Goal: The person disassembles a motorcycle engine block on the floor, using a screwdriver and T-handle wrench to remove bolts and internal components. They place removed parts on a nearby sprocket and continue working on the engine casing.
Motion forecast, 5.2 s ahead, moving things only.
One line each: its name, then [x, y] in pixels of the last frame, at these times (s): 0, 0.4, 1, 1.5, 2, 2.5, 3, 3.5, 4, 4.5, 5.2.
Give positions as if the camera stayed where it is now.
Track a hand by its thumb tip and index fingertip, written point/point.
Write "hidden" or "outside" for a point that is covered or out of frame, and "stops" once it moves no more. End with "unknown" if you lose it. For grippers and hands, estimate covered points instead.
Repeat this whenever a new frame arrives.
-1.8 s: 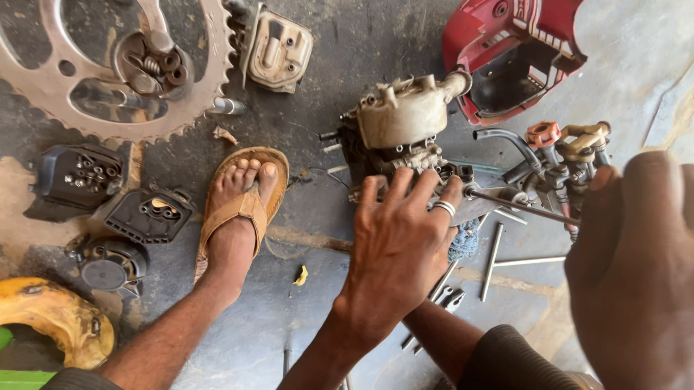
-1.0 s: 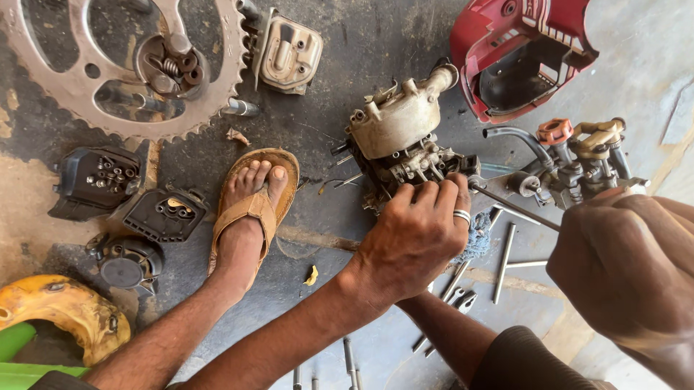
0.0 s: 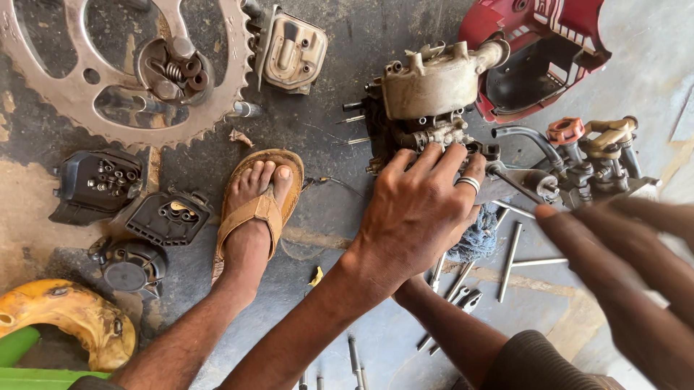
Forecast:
T-handle wrench with teal grip: [534, 199] [577, 234] [573, 256] [574, 265] [556, 267] [559, 265] [582, 261] [589, 212] [562, 168] [560, 171] [563, 185]
small metal engine block: [427, 113] [427, 119] [428, 123] [426, 100] [429, 99] [423, 98] [430, 119] stops
left hand: [468, 206]/[473, 163] [469, 214]/[468, 169] [464, 220]/[464, 174] [465, 184]/[464, 150] [466, 181]/[470, 145] [468, 185]/[463, 146] [505, 195]/[525, 162] [550, 203]/[575, 199] [512, 168]/[553, 163] [558, 197]/[556, 185] [551, 201]/[560, 188]
right hand: [566, 266]/[566, 239] [551, 292]/[541, 267] [599, 304]/[593, 278] [590, 281]/[601, 254] [571, 295]/[570, 255] [573, 288]/[572, 252] [579, 296]/[573, 249] outside outside outside outside

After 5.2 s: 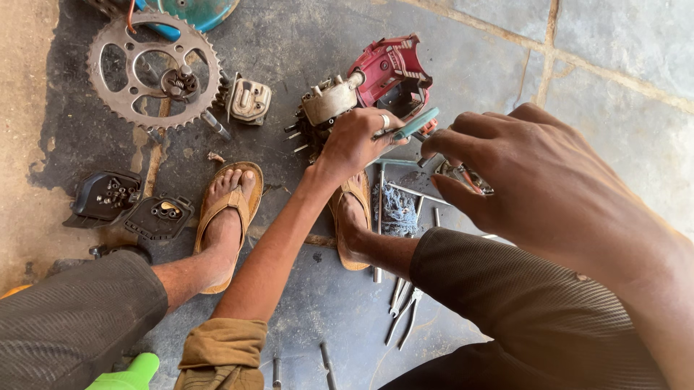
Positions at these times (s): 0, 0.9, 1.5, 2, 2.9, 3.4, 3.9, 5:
T-handle wrench with teal grip: [406, 129] [416, 129] [416, 128] [432, 129] [428, 125] [418, 136] [424, 137] [431, 138]
left hand: [404, 140]/[405, 131] [406, 137]/[408, 132] [409, 142]/[400, 130] [400, 139]/[424, 124] [403, 136]/[423, 121] [399, 137]/[408, 132] [409, 145]/[411, 131] [418, 150]/[410, 136]
right hand: [436, 184]/[431, 142] [434, 184]/[428, 155] [395, 192]/[402, 135] [303, 240]/[300, 206] [429, 148]/[426, 128] [431, 135]/[453, 97] [436, 138]/[454, 111] [441, 138]/[458, 118]

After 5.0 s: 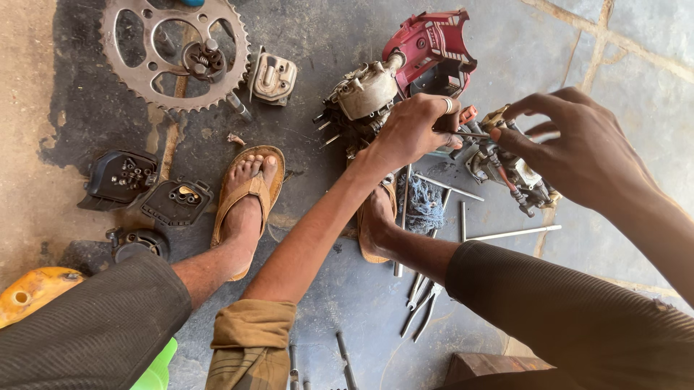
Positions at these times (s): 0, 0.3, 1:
T-handle wrench with teal grip: [480, 134] [493, 127] [482, 125]
left hand: [461, 145]/[453, 129] [453, 133]/[466, 133] [425, 132]/[432, 124]
right hand: [498, 138]/[516, 114] [508, 147]/[506, 102] [497, 136]/[497, 118]

